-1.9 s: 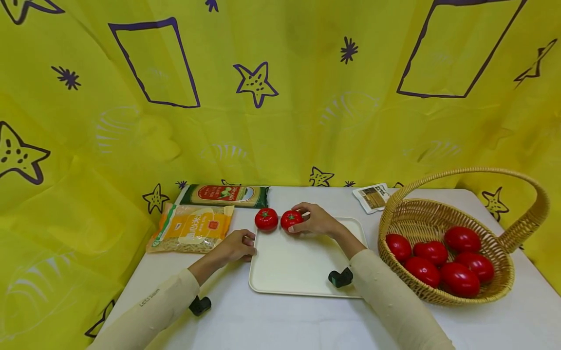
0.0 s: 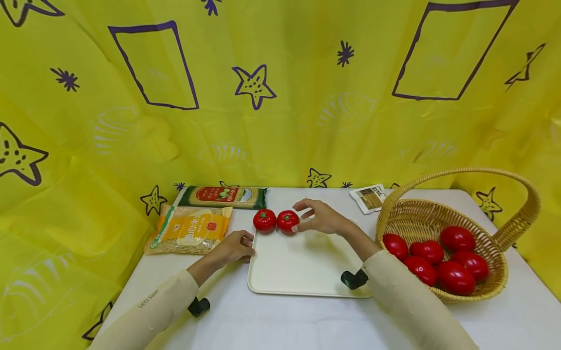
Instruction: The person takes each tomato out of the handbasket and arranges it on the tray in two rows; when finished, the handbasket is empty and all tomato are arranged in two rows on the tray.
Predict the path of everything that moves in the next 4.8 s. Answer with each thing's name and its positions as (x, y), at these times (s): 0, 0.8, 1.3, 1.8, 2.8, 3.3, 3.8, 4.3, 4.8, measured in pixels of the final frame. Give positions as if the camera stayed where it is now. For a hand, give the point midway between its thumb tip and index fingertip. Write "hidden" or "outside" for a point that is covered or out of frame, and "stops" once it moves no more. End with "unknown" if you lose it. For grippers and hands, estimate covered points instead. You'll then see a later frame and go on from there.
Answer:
right hand: (297, 219) (336, 249) (376, 256) (403, 243) (396, 233) (394, 238) (394, 239) (411, 236) (422, 242)

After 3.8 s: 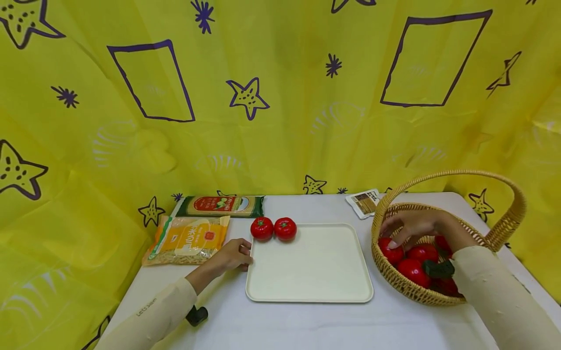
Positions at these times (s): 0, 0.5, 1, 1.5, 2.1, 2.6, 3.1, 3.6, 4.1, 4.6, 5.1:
red tomato: (422, 254) (422, 254) (422, 255) (410, 242) (409, 240) (408, 237) (409, 232) (415, 231) (418, 236) (416, 242) (405, 248)
right hand: (389, 242) (405, 239) (416, 243) (411, 241) (410, 239) (409, 237) (412, 231) (418, 227) (424, 232) (424, 240) (414, 246)

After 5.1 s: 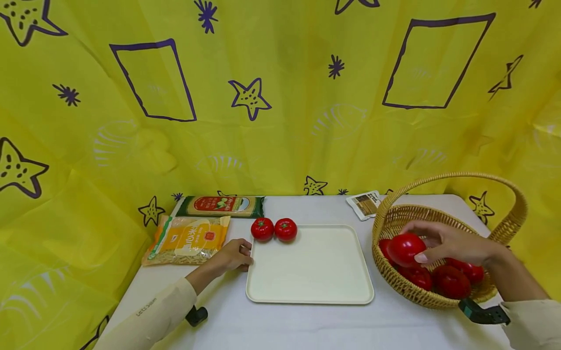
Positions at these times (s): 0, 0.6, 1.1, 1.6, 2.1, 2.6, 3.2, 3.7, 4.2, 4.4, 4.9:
red tomato: (407, 250) (386, 256) (366, 257) (352, 257) (344, 260) (337, 261) (328, 255) (324, 253) (322, 250) (321, 248) (320, 245)
right hand: (416, 248) (388, 254) (371, 260) (354, 259) (345, 260) (335, 255) (328, 251) (322, 250) (320, 249) (319, 248) (318, 243)

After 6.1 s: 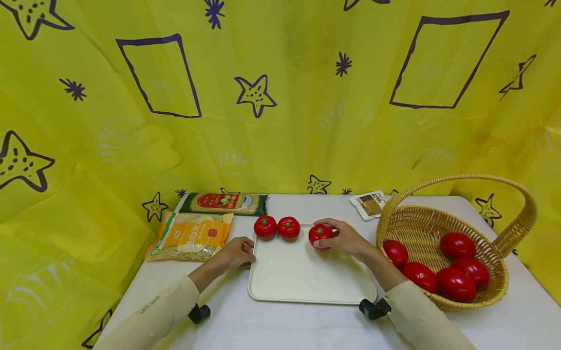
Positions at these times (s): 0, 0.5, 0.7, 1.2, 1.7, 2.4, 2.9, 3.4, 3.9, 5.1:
right hand: (319, 234) (317, 232) (316, 232) (315, 229) (315, 228) (317, 226) (317, 226) (322, 224) (327, 231) (390, 262)

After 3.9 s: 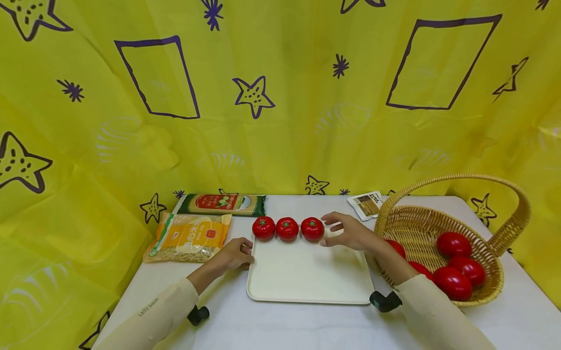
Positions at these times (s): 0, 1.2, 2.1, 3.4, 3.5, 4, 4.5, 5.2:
red tomato: (395, 249) (395, 249) (395, 249) (393, 248) (393, 248) (392, 237) stops
right hand: (325, 231) (387, 261) (399, 236) (395, 235) (394, 237) (395, 231) (394, 231) (391, 235)

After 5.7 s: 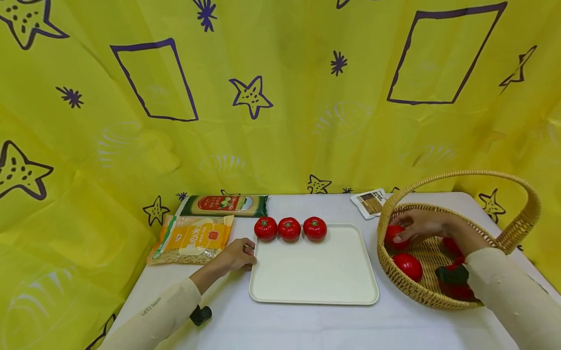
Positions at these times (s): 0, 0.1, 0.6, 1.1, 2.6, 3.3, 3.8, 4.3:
red tomato: (397, 237) (397, 238) (400, 235) (407, 236) (413, 249) (412, 253) (397, 253) (372, 253)
right hand: (397, 237) (398, 237) (401, 232) (410, 234) (417, 248) (414, 251) (400, 253) (375, 252)

